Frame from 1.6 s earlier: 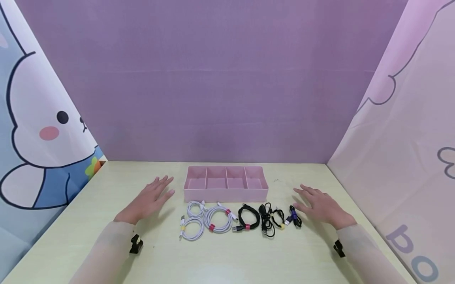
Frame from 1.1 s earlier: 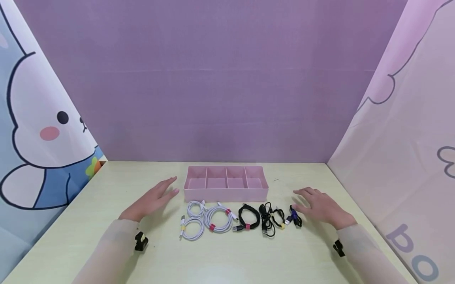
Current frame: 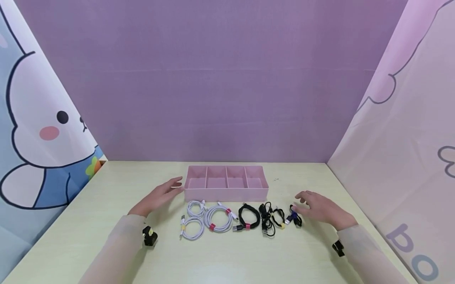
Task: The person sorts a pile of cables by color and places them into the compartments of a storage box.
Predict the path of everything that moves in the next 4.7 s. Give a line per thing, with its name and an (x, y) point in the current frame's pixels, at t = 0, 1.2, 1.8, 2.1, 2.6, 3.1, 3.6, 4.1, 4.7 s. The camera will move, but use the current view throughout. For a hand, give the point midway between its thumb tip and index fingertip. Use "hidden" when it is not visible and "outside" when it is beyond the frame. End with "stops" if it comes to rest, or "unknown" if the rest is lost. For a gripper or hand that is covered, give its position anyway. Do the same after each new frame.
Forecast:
black cable with purple tie: (294, 216) (294, 216) (295, 216) (295, 216) (295, 216) (294, 214) (293, 211) (292, 207) (291, 204)
right hand: (292, 204) (295, 214) (293, 216) (292, 217) (293, 217) (292, 214) (290, 213) (289, 208) (288, 205)

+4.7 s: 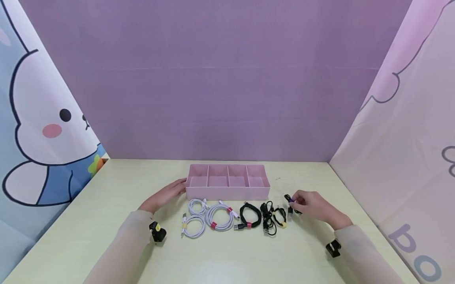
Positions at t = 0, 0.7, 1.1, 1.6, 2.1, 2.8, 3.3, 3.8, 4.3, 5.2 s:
black cable with purple tie: (292, 204) (289, 198) (285, 195) (282, 192) (280, 190) (275, 184) (271, 181) (267, 179) (265, 176) (260, 173)
right hand: (289, 204) (286, 200) (283, 197) (280, 194) (278, 192) (273, 186) (268, 183) (265, 181) (263, 178) (258, 173)

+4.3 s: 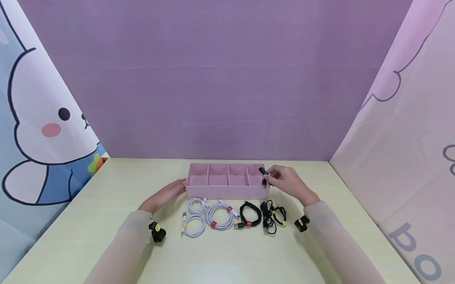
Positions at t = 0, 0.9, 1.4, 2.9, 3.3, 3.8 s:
black cable with purple tie: (265, 175) (260, 172) (259, 171) (255, 182) stops
right hand: (263, 177) (259, 172) (257, 171) (256, 171) (259, 174) (261, 177)

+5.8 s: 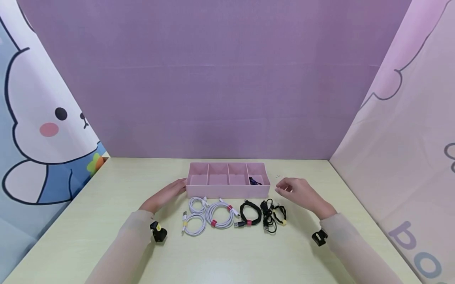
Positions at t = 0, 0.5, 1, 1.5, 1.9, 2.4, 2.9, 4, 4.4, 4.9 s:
right hand: (275, 190) (278, 193) (279, 198) (280, 202) (281, 205) (281, 208) (280, 210) (284, 214) (283, 211) (282, 210)

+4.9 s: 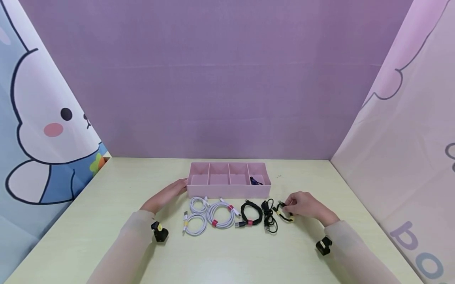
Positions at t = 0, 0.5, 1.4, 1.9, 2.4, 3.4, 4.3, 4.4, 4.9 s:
black cable with yellow tie: (284, 211) (285, 209) (285, 204) (285, 200) (283, 196) (281, 190) (276, 184) (275, 184) (270, 181)
right hand: (283, 210) (283, 207) (284, 201) (285, 198) (284, 193) (281, 187) (277, 182) (276, 181) (271, 179)

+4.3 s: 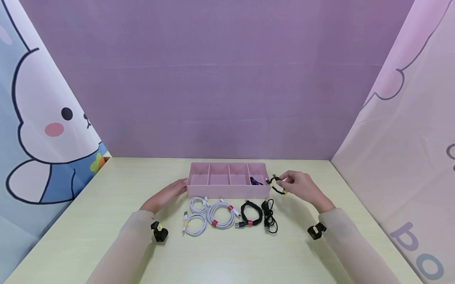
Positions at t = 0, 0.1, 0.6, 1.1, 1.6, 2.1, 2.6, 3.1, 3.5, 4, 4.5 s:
black cable with yellow tie: (277, 185) (275, 184) (270, 181) (267, 179) (265, 177) (263, 175) (263, 175) (261, 174) (261, 174) (261, 180) (261, 180)
right hand: (277, 182) (276, 182) (271, 179) (269, 177) (267, 175) (265, 173) stops

